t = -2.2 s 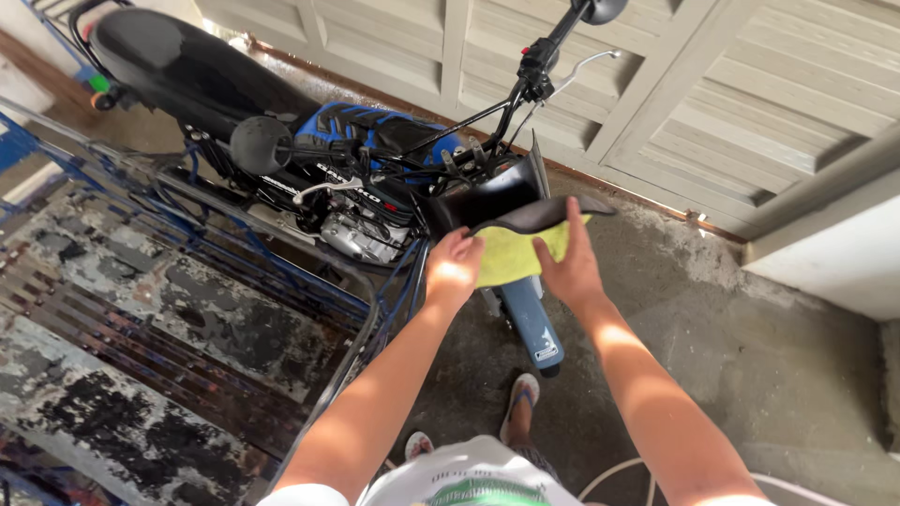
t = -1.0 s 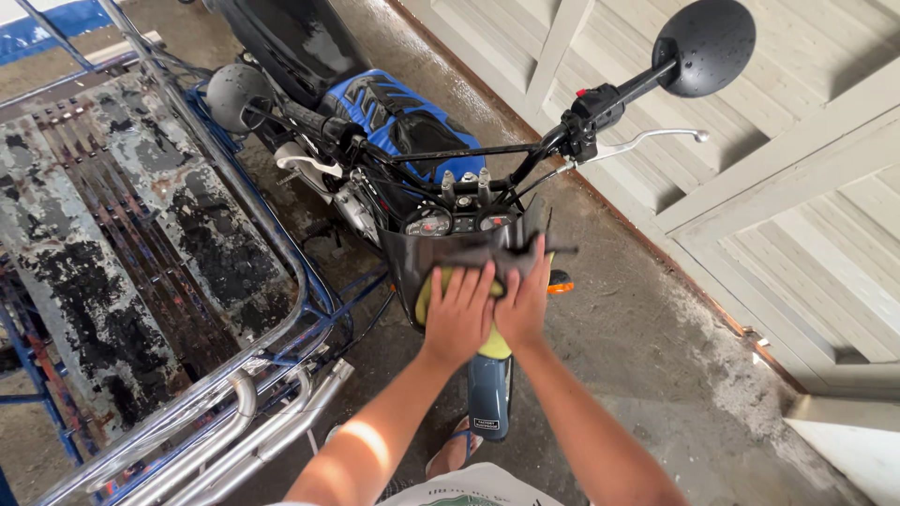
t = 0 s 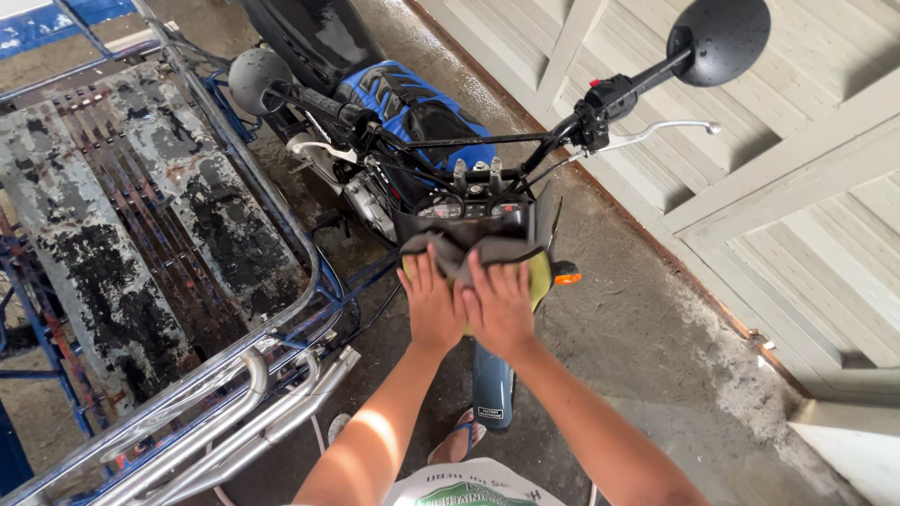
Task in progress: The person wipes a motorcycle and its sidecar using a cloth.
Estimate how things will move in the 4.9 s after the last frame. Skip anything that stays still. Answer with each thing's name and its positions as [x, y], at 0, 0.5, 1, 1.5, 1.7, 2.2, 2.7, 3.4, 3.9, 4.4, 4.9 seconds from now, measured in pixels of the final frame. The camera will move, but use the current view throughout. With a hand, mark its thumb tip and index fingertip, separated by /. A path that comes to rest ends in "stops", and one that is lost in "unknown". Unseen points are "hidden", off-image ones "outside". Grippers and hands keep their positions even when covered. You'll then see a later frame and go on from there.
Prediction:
yellow and gray cloth: [474, 267] [425, 256] [410, 278] [434, 265] [455, 255] [494, 272] [483, 325] [507, 317] [467, 287] [441, 314] [406, 313]
left hand: [463, 281]/[432, 247] [375, 236]/[366, 206] [365, 240]/[365, 218] [394, 267]/[387, 229] [399, 257]/[389, 217] [402, 257]/[404, 227] [408, 255]/[417, 236] [426, 237]/[438, 239] [397, 249]/[404, 229] [388, 312]/[376, 299] [384, 304]/[384, 287]
right hand: [468, 292]/[482, 249] [386, 271]/[381, 223] [372, 297]/[378, 253] [449, 268]/[493, 246] [471, 221]/[513, 211] [537, 263]/[548, 260] [519, 305]/[547, 298] [490, 287]/[501, 263] [431, 303]/[430, 273] [408, 338]/[389, 313] [415, 291]/[410, 248]

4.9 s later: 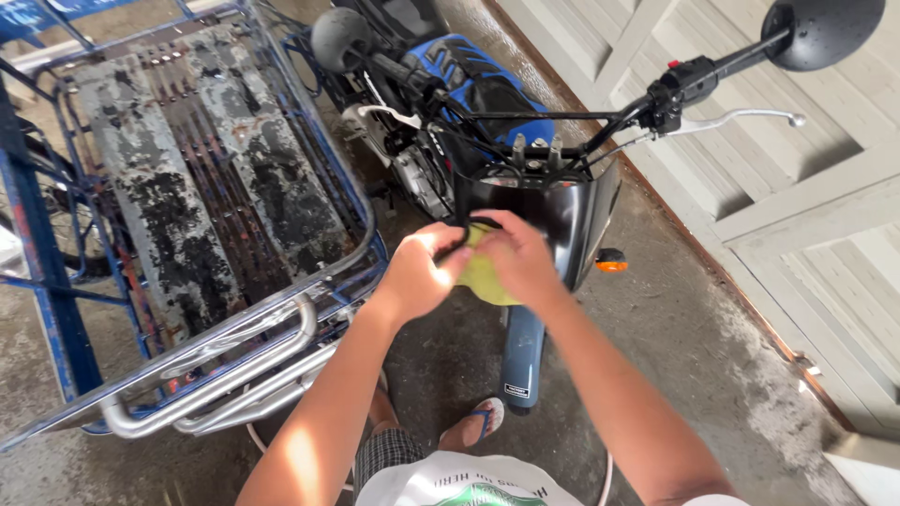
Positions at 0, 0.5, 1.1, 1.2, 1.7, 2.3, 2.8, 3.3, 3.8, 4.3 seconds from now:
yellow and gray cloth: [482, 264] [525, 176] [459, 321] [459, 319] [458, 208] [453, 210] [455, 238] [463, 226] [461, 242] [442, 281]
left hand: [465, 252]/[463, 237] [385, 242]/[394, 233] [441, 270]/[446, 233] [447, 267]/[457, 249] [397, 230]/[395, 223] [373, 238]/[376, 227] [369, 217]/[369, 223] [368, 223]/[373, 210] [386, 217]/[396, 208] [423, 257]/[442, 250]
right hand: [491, 245]/[488, 203] [559, 196]/[561, 175] [445, 239]/[432, 225] [442, 245]/[425, 216] [496, 297]/[492, 293] [524, 278]/[529, 283] [528, 241]/[531, 235] [516, 280]/[520, 280] [510, 207]/[499, 197] [506, 199]/[516, 183]

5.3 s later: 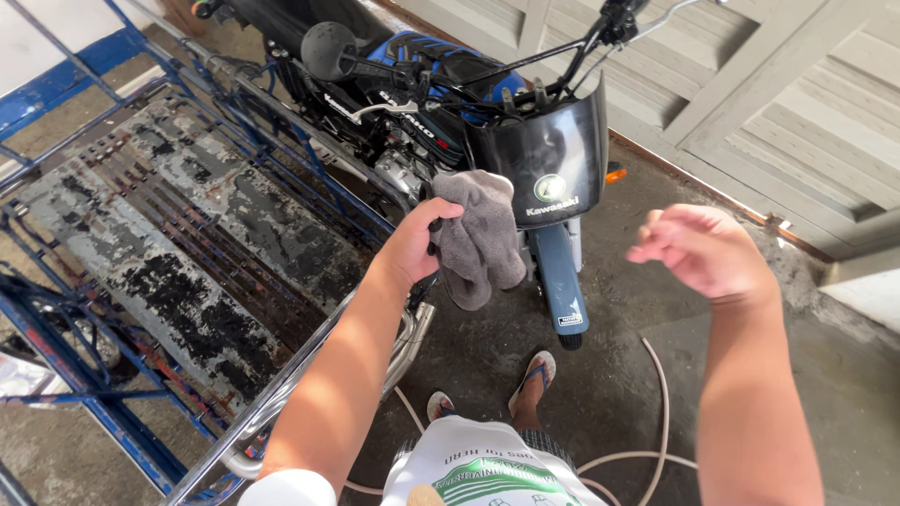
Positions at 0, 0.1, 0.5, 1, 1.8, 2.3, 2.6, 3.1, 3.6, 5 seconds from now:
yellow and gray cloth: [478, 236] [482, 234] [501, 234] [506, 240] [558, 253] [611, 270] [658, 264] [692, 248] [720, 230] [548, 215]
left hand: [455, 205]/[476, 199] [460, 204]/[476, 198] [484, 207]/[497, 204] [490, 212]/[506, 208] [553, 237]/[557, 225] [654, 248]/[635, 240] [700, 253]/[667, 251] [740, 239]/[706, 238] [763, 241]/[729, 236] [441, 267]/[442, 276]
right hand: [660, 226]/[644, 227] [677, 244]/[674, 233] [580, 258]/[582, 246] [562, 250]/[555, 248] [677, 227]/[640, 241] [682, 227]/[680, 188] [731, 178]/[723, 181] [748, 204]/[739, 195] [772, 182]/[744, 160] [543, 265]/[519, 238]

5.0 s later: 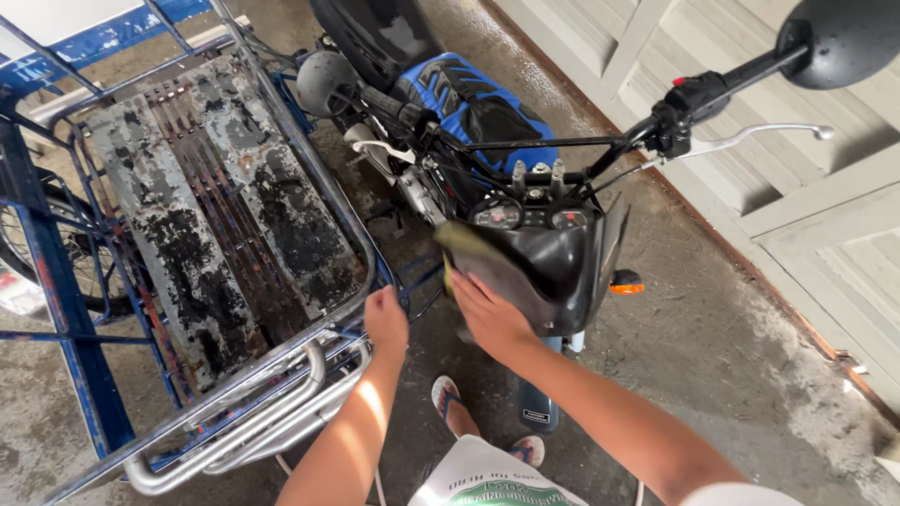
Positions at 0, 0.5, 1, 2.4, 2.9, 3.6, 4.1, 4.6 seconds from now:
yellow and gray cloth: [495, 270] [530, 240] [578, 255] [563, 279] [570, 272] [480, 238] [456, 308] [553, 266]
left hand: [388, 286]/[390, 293] [441, 236]/[427, 216] [496, 253]/[461, 223] [475, 264]/[437, 245] [444, 273]/[440, 248] [391, 345]/[400, 334] [405, 345]/[412, 343] [474, 298]/[448, 263]
right hand: [474, 319]/[459, 285] [481, 277]/[470, 241] [559, 248]/[565, 237] [547, 282]/[547, 264] [554, 281]/[564, 259] [419, 275]/[425, 249] [454, 324]/[454, 312] [522, 286]/[532, 261]

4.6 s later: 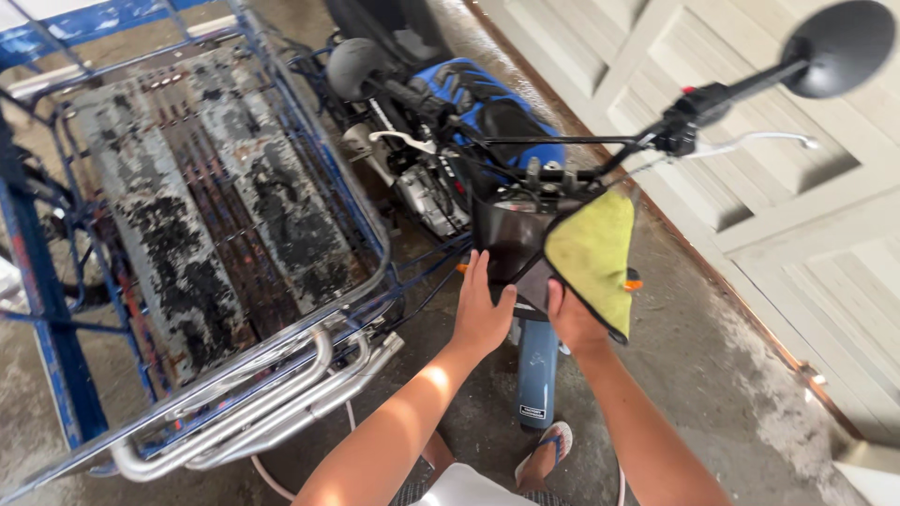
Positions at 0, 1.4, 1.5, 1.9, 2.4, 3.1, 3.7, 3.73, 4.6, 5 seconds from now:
yellow and gray cloth: [585, 260] [886, 272] outside [814, 49] [768, 60] [797, 74] [738, 95] [718, 105] [779, 96] [795, 6]
left hand: [509, 286]/[483, 253] outside outside [815, 60]/[800, 34] [767, 62]/[739, 38] [763, 128]/[719, 125] [767, 136]/[717, 138] [769, 132]/[718, 134] outside outside
right hand: [553, 278]/[565, 254] outside/[894, 227] outside/[897, 191] [777, 82]/[782, 36] [748, 68]/[744, 43] [788, 82]/[784, 49] [738, 69]/[722, 49] [723, 66]/[710, 50] [737, 36]/[709, 63] outside/[734, 0]

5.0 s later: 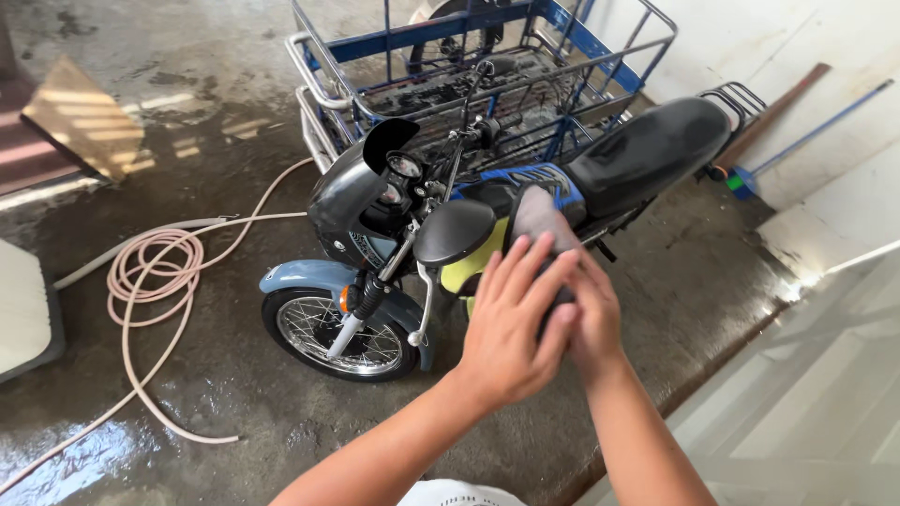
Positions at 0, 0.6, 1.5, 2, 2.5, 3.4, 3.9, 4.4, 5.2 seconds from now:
yellow and gray cloth: [509, 250] [500, 337] [525, 270] [567, 260] [476, 289] [479, 260] [473, 264] [477, 235] [455, 288]
left hand: [559, 310]/[555, 255] [449, 267]/[449, 254] [569, 284]/[545, 280] [540, 237]/[530, 249] [476, 228]/[463, 217] [511, 263]/[476, 261] [452, 277]/[440, 270] [431, 240]/[405, 238] [431, 236]/[432, 216]
right hand: [566, 262]/[544, 235] [459, 285]/[449, 267] [569, 234]/[559, 226] [568, 181]/[562, 155] [446, 222]/[429, 211] [468, 242]/[465, 236] [427, 260]/[427, 256] [458, 288]/[438, 292] [458, 266]/[439, 229]

